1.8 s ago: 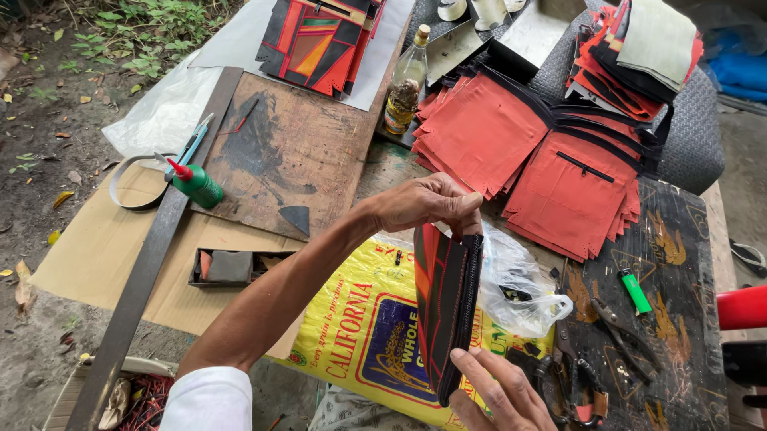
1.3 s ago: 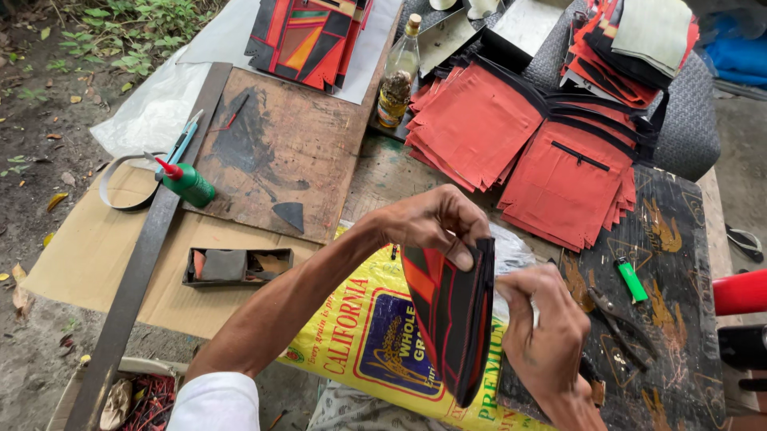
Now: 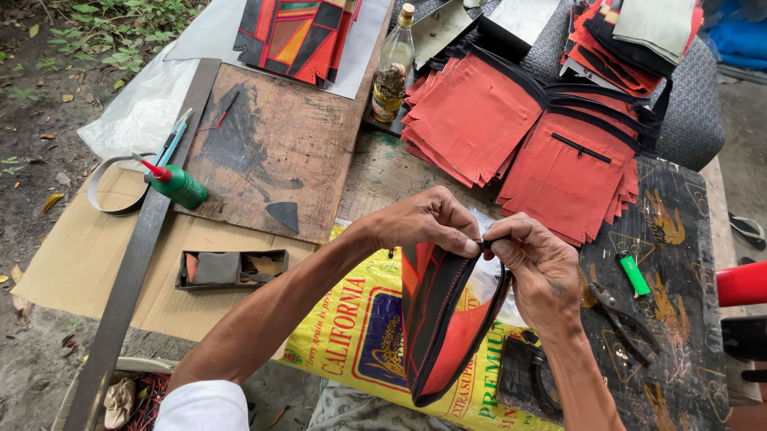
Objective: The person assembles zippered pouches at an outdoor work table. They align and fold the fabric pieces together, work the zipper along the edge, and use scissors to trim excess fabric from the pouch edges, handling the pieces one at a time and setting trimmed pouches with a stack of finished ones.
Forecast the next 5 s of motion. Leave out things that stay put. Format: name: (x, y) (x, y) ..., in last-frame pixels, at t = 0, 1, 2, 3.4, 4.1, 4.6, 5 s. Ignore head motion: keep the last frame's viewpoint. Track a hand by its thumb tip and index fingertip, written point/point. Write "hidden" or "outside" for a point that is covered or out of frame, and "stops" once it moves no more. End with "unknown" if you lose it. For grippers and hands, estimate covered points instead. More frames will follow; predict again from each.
patchwork zippered pouch with yellow and brown stripes: (441, 317) (443, 308) (418, 283) (432, 334) (428, 321) (432, 320) (436, 320)
left hand: (472, 251)/(471, 255) (480, 230)/(480, 232) (440, 192)/(433, 198) (462, 267)/(462, 267) (461, 258)/(470, 257) (467, 255)/(468, 254) (475, 250)/(465, 254)
right hand: (493, 245)/(488, 239) (498, 229)/(498, 213) (491, 220)/(484, 209) (482, 286)/(474, 272) (483, 267)/(486, 250) (485, 260)/(488, 247) (492, 254)/(495, 245)

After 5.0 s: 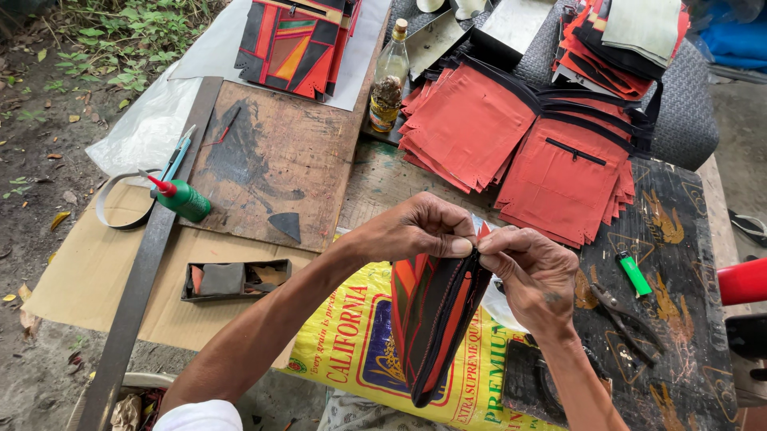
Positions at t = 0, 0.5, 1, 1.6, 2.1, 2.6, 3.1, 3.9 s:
patchwork zippered pouch with yellow and brown stripes: (434, 321) (436, 317) (439, 306) (420, 239) (420, 241) (437, 280) (389, 241) (424, 298)
left hand: (469, 251)/(460, 256) (470, 242)/(473, 243) (475, 228)/(477, 237) (437, 153)/(438, 163) (431, 139)/(431, 162) (457, 208)/(451, 215) (453, 225)/(454, 224) (450, 249)/(454, 250)
right hand: (486, 256)/(489, 247) (492, 246)/(501, 218) (495, 256)/(495, 238) (449, 281)/(450, 280) (464, 301)/(462, 294) (511, 275)/(516, 266) (460, 252)/(477, 210) (464, 267)/(461, 251)

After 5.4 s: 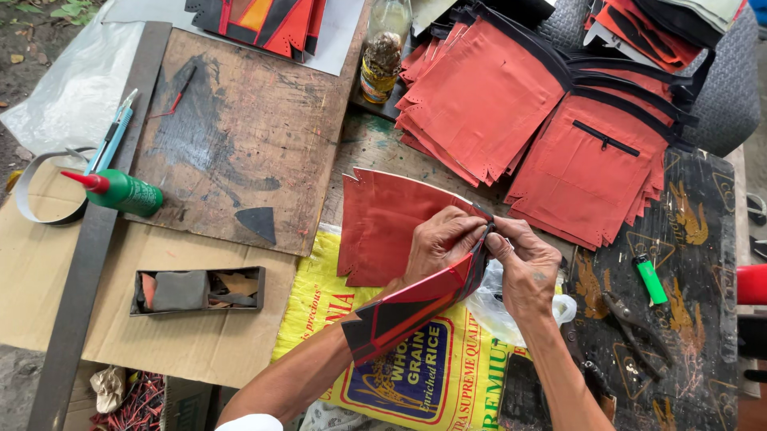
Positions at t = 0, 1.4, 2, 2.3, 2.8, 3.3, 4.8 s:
patchwork zippered pouch with yellow and brown stripes: (413, 269) (467, 260) (479, 294) (479, 303) (476, 330) (455, 325) (474, 263)
left hand: (484, 232)/(485, 220) (446, 242)/(439, 225) (451, 264)/(450, 254) (461, 271)/(449, 261) (491, 314)/(478, 288) (486, 269)/(479, 252) (434, 227)/(436, 184)
right hand: (489, 239)/(492, 220) (532, 243)/(533, 231) (547, 273)/(547, 258) (549, 274)/(548, 264) (536, 294)/(532, 284) (504, 291)/(507, 245) (518, 269)/(503, 246)

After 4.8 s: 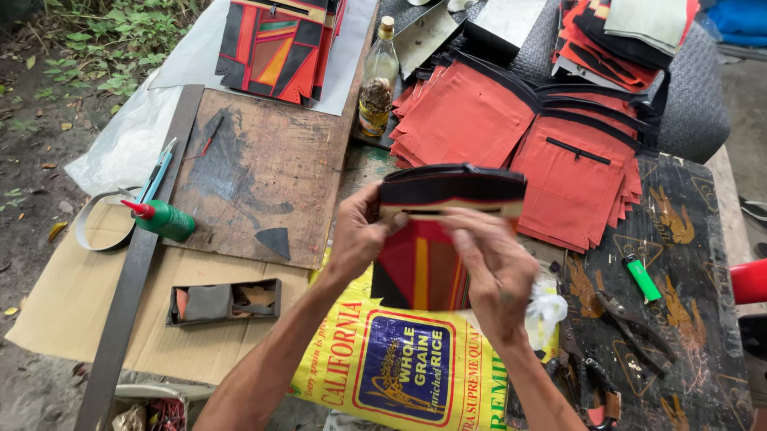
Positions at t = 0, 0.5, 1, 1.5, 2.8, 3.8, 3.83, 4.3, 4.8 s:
patchwork zippered pouch with yellow and brown stripes: (441, 237) (439, 257) (440, 234) (459, 221) (405, 234) (262, 46) (259, 39) (262, 82) (262, 82)
left hand: (411, 215)/(410, 182) (395, 221)/(399, 191) (389, 188)/(400, 175) (393, 225)/(409, 194) (327, 173)/(331, 174) (233, 75)/(227, 67) (236, 73)/(231, 64) (451, 106)/(438, 71) (462, 114)/(461, 102)
right hand: (468, 232)/(457, 218) (529, 227)/(510, 222) (488, 233)/(492, 211) (505, 240)/(505, 212) (453, 190)/(462, 192) (400, 104)/(402, 95) (418, 119)/(421, 113) (518, 272)/(518, 261) (498, 185)/(503, 156)

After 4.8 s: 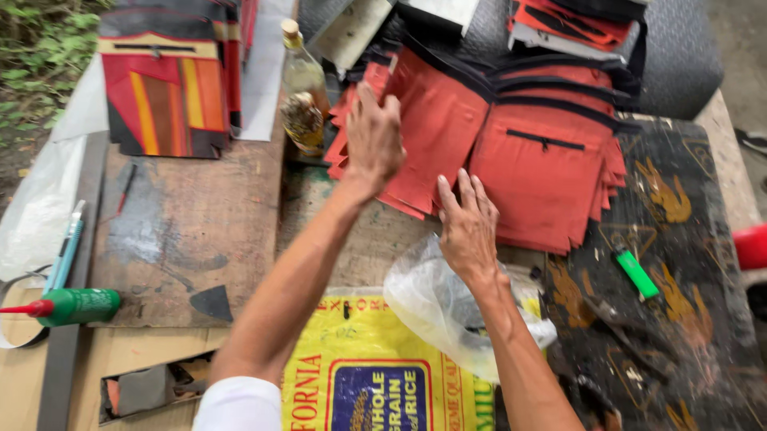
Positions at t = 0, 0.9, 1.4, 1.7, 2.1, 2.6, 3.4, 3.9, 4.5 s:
red-lined pouch panels joined by black zipper: (470, 146) (417, 254) (399, 253) (400, 250) (398, 248) (397, 251) (404, 256) (426, 244) (431, 232)
large black-handled scissors: hidden outside outside (264, 410) (246, 399) (243, 398) (331, 399) (453, 266) (515, 156)
left hand: (389, 132)/(385, 117) (344, 371)/(325, 349) (253, 299)/(272, 296) (254, 302)/(273, 297) (252, 293)/(271, 297) (255, 297)/(274, 304) (250, 286)/(271, 274) (420, 164)/(414, 149) (463, 117)/(468, 124)
right hand: (443, 213)/(443, 178) outside outside/(498, 405) (335, 387)/(367, 378) (346, 377)/(366, 350) (349, 362)/(367, 347) (380, 363)/(401, 368) (463, 276)/(484, 278) (527, 205)/(554, 193)

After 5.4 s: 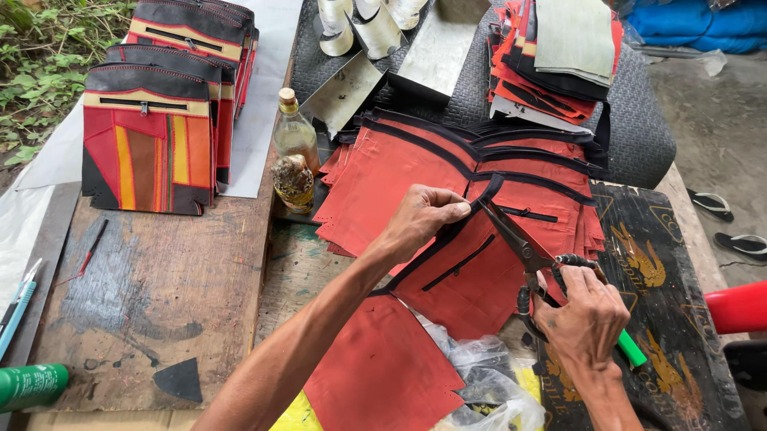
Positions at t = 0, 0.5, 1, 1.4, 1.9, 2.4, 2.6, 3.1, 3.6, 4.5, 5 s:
red-lined pouch panels joined by black zipper: (425, 302) (426, 303) (426, 304) (415, 343) (348, 399) (349, 425) (351, 430) outside outside (353, 424) (375, 414)
large black-handled scissors: (531, 256) (532, 258) (532, 257) (603, 296) outside outside outside outside outside (358, 390) (368, 371)
left hand: (466, 206)/(473, 211) (468, 206)/(473, 212) (470, 209)/(476, 214) (442, 257)/(443, 249) (414, 389)/(418, 369) (448, 420)/(441, 402) (455, 429)/(447, 410) outside/(452, 418) outside/(452, 420) outside (282, 401)/(264, 389)
right hand: (538, 276)/(563, 273) (538, 278)/(561, 279) (538, 282)/(562, 276) (561, 298)/(573, 312) outside outside outside outside outside (346, 422)/(373, 429) (354, 402)/(380, 410)

